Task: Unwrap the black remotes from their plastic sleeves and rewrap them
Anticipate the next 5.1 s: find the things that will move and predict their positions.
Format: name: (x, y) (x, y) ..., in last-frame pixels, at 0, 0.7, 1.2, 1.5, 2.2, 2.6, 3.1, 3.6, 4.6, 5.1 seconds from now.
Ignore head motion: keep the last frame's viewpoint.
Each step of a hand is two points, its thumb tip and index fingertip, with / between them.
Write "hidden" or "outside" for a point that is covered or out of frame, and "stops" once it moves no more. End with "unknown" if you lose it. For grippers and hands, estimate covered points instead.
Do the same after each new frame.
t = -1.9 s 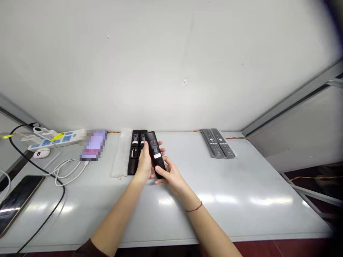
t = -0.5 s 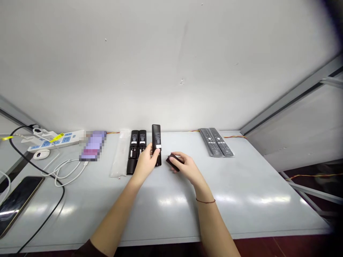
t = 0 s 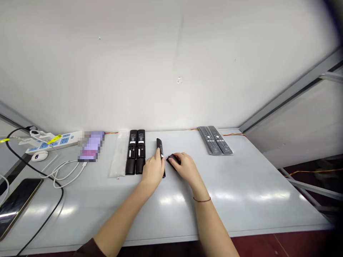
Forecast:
black remote control: (161, 155) (160, 157) (152, 148) (150, 145) (149, 144) (146, 142) stops
black battery cover: (173, 160) (173, 161) (171, 163) (171, 163) (161, 170) (153, 171) (150, 165) (148, 163) (146, 167) (146, 167)
black remote control: (209, 141) (209, 141) (209, 141) (209, 141) (209, 141) (209, 141) (209, 141) (209, 141) (206, 141) (147, 145)
clear plastic sleeve: (209, 141) (209, 141) (209, 141) (209, 141) (209, 141) (209, 141) (209, 141) (209, 141) (205, 142) (148, 147)
left hand: (164, 158)/(159, 149) (166, 175)/(165, 174) (154, 161)/(153, 161) (153, 159)/(152, 159) (152, 157)/(151, 157) (144, 154)/(145, 150) (140, 173)/(142, 164) (140, 172)/(143, 164) (150, 165)/(153, 164) (145, 140)/(153, 140)
right hand: (171, 158)/(170, 158) (171, 158)/(171, 158) (170, 159)/(170, 158) (170, 159)/(169, 158) (161, 165)/(160, 165) (155, 180)/(152, 166) (153, 173)/(150, 163) (150, 173)/(148, 163) (202, 144)/(206, 144) (151, 157)/(149, 152)

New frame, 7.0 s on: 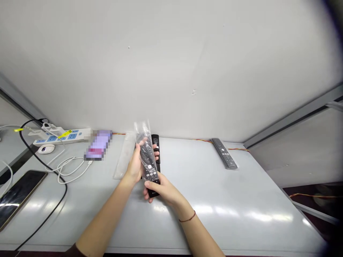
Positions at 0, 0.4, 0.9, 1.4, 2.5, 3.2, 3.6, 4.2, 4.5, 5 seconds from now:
black remote control: (150, 167) (151, 168) (152, 185) (165, 164) (166, 163) (165, 164) (163, 163) (148, 168) (154, 160) (174, 156)
clear plastic sleeve: (146, 150) (145, 148) (128, 154) stops
black battery cover: hidden hidden hidden hidden hidden hidden hidden hidden (158, 175) (175, 170)
left hand: (140, 142)/(147, 138) (140, 144)/(148, 141) (125, 141)/(132, 140) (127, 148)/(124, 141) (128, 148)/(127, 142) (132, 151)/(133, 144) (135, 144)/(136, 137) (141, 146)/(140, 140) (149, 149)/(158, 150) (172, 153)/(174, 150)
right hand: (144, 182)/(146, 178) (145, 182)/(147, 175) (155, 202)/(154, 196) (161, 170)/(162, 172) (161, 168)/(162, 170) (162, 165)/(161, 169) (167, 159)/(156, 169) (151, 175)/(148, 176) (153, 173)/(156, 166) (173, 162)/(169, 167)

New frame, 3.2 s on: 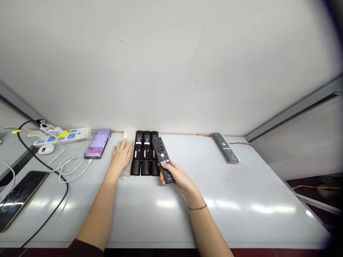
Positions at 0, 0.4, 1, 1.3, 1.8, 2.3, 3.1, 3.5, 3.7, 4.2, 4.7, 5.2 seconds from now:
black remote control: (163, 160) (161, 159) (147, 165) (154, 157) (171, 151) (171, 152) (171, 156) (173, 158) (174, 159) (173, 159) (165, 147) (164, 146)
black battery cover: hidden hidden hidden (157, 171) (175, 167) (174, 168) (191, 168) (189, 165) (188, 165) (188, 165) (184, 167) (177, 171)
left hand: (131, 148)/(132, 142) (134, 141)/(135, 135) (140, 143)/(138, 137) (147, 146)/(157, 147) (171, 150)/(173, 146) (174, 153)/(174, 147) (177, 156)/(173, 149) (179, 160)/(174, 153) (178, 161)/(175, 158) (178, 178)/(175, 177) (170, 162)/(167, 161) (169, 159)/(167, 158)
right hand: (161, 162)/(160, 166) (167, 156)/(156, 166) (149, 172)/(148, 173) (152, 170)/(156, 162) (172, 158)/(169, 164) (172, 160)/(167, 161) (185, 170)/(185, 167) (185, 166)/(185, 164) (184, 165)/(184, 162) (185, 165)/(185, 160) (181, 167)/(180, 162) (173, 176)/(172, 167)

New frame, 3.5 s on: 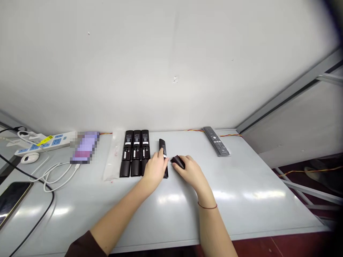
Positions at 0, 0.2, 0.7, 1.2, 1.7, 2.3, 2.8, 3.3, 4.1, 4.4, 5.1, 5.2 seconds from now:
black remote control: (163, 156) (164, 157) (163, 157) (155, 146) stops
black battery cover: (178, 162) (177, 162) (177, 163) (173, 165) (165, 170) (158, 167) (155, 166) stops
black remote control: (216, 141) (216, 141) (216, 141) (216, 141) (216, 141) (216, 141) (216, 141) (216, 141) (168, 148) (140, 155) (133, 160) (134, 164)
clear plastic sleeve: (217, 142) (217, 142) (217, 142) (217, 142) (217, 142) (217, 142) (217, 142) (217, 142) (168, 151) (140, 158) (132, 157) (132, 156)
left hand: (168, 158)/(164, 150) (168, 159)/(165, 156) (168, 176)/(165, 175) (160, 160)/(158, 160) (159, 158)/(157, 157) (146, 188)/(149, 173) (147, 189)/(149, 173) (151, 183)/(154, 168) (145, 155)/(150, 149) unknown
right hand: (175, 163)/(175, 161) (174, 163)/(175, 159) (175, 162)/(175, 157) (171, 165)/(170, 160) (163, 174)/(161, 165) (161, 175)/(156, 163) (159, 174)/(154, 163) (204, 147)/(207, 142) (167, 148)/(165, 149) (137, 169)/(140, 158) (130, 186)/(129, 177) (129, 187)/(129, 179)

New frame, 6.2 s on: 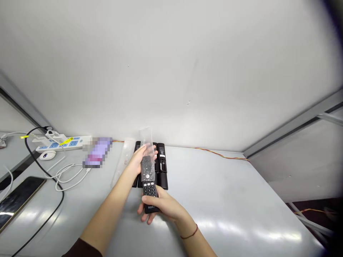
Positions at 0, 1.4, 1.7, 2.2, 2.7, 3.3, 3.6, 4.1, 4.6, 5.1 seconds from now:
black remote control: (149, 182) (166, 170) (166, 170) (165, 170) (162, 169) (154, 163) (156, 164) (150, 169) (157, 169) (174, 170)
clear plastic sleeve: (147, 154) (124, 163) stops
black battery cover: hidden hidden hidden hidden hidden hidden hidden hidden (158, 186) (173, 185)
left hand: (149, 145)/(151, 144) (127, 155)/(125, 149) (126, 154)/(123, 146) (135, 155)/(135, 148) (142, 147)/(146, 142) (134, 153)/(139, 147) (136, 153)/(142, 149) (139, 151)/(151, 151) (154, 156)/(162, 160) (176, 167)/(174, 168)
right hand: (142, 198)/(144, 195) (159, 179)/(162, 181) (159, 179)/(162, 182) (164, 170)/(158, 177) (169, 166)/(152, 173) (173, 164)/(163, 164) (173, 165)/(164, 164) (158, 173)/(148, 181) (154, 177)/(156, 175) (172, 171)/(167, 175)

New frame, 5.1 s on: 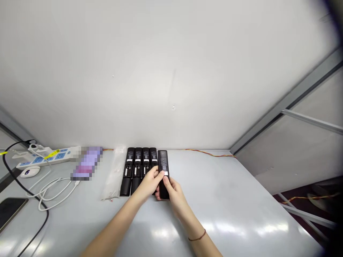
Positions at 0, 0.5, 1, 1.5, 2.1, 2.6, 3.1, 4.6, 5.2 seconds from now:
black remote control: (164, 174) (166, 169) (172, 174) (171, 174) (163, 164) stops
black battery cover: (165, 190) (179, 198) (185, 178) (183, 181) (183, 183) (179, 183) (169, 188) (166, 185) (166, 185)
left hand: (166, 171)/(165, 172) (169, 165)/(169, 165) (176, 171)/(176, 165) (183, 197)/(179, 190) (169, 178)/(167, 179) (167, 177)/(165, 176) (157, 189)/(159, 178) (146, 206)/(144, 212) (148, 209)/(145, 215)
right hand: (163, 175)/(159, 180) (172, 188)/(171, 189) (180, 176)/(182, 171) (182, 177)/(183, 172) (182, 184)/(179, 175) (182, 190)/(174, 175) (172, 196)/(167, 182) (151, 209)/(153, 215) (154, 212)/(157, 216)

